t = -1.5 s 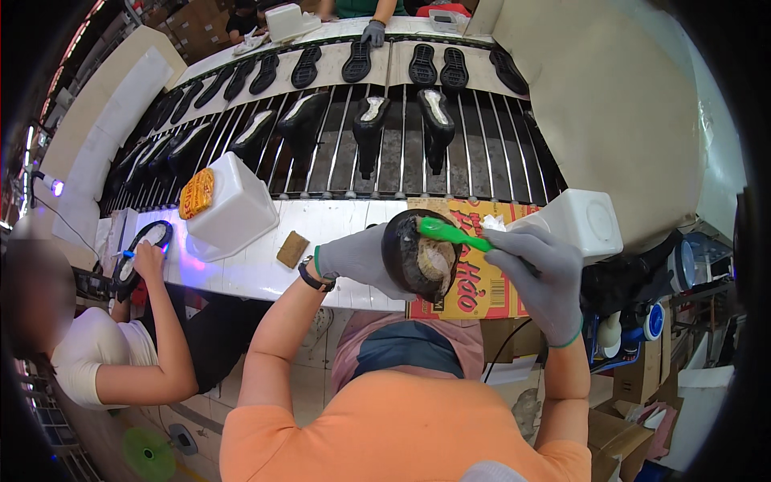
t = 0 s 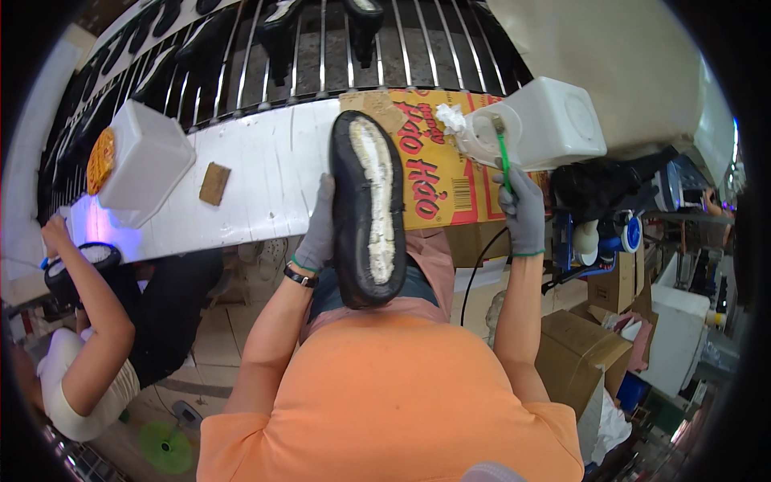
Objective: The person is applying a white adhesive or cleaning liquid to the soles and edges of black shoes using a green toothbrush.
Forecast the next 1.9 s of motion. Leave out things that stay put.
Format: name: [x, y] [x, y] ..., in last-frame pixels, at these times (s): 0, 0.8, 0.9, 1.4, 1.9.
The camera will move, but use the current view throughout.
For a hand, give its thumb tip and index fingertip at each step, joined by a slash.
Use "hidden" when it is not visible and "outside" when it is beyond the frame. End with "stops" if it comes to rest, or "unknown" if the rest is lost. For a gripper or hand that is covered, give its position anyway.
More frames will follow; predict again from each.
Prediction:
black ankle boot: [367, 207] [380, 217] stops
green toothbrush: [504, 157] [389, 139] [385, 124] [395, 139] [427, 254]
left hand: [325, 175]/[369, 180] [345, 171]/[372, 171] stops
right hand: [509, 169]/[498, 164] [417, 150]/[415, 140] [409, 131]/[412, 125] [423, 140]/[419, 134] [456, 249]/[446, 231]

